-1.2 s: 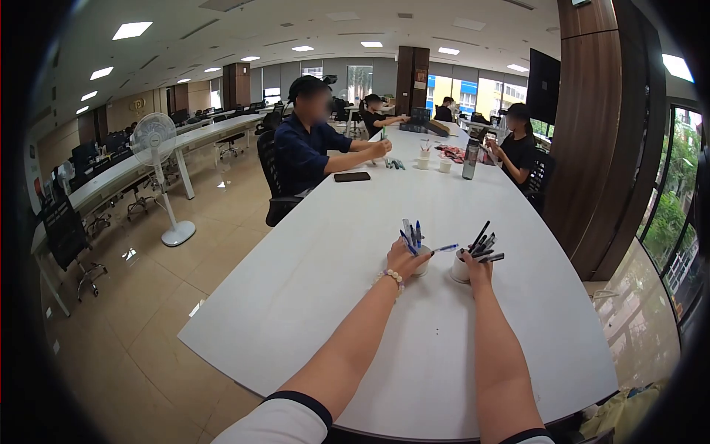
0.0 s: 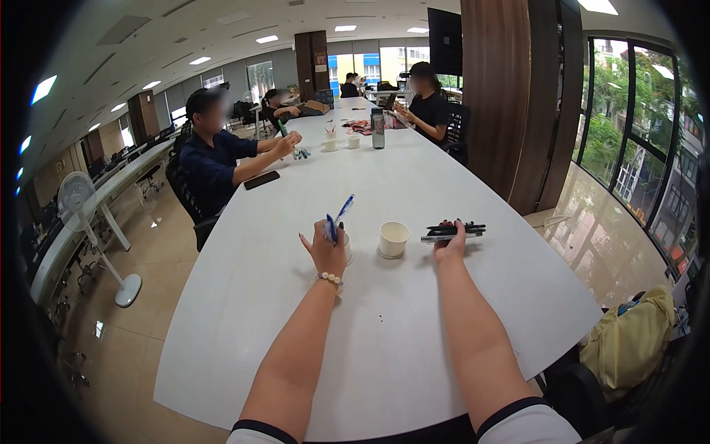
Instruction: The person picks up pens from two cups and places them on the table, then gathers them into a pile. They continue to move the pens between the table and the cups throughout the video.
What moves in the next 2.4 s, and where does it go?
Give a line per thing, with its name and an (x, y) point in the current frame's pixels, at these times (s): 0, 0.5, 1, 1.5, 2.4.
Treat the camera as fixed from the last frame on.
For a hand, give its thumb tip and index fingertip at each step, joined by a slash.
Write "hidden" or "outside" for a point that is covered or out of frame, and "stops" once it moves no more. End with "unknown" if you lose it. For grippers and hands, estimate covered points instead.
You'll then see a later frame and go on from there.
bunch of blue pens: (334, 225) (392, 301) (374, 313) (363, 303) (366, 301)
bunch of black pens: (455, 232) (431, 234) (374, 283) (365, 288) (370, 282)
left hand: (341, 231)/(331, 227) (391, 317)/(386, 289) (367, 326)/(338, 272) (367, 320)/(344, 267) (357, 317)/(350, 276)
right hand: (456, 222)/(452, 224) (417, 240)/(422, 224) (394, 278)/(392, 259) (381, 319)/(375, 281) (398, 301)/(388, 261)

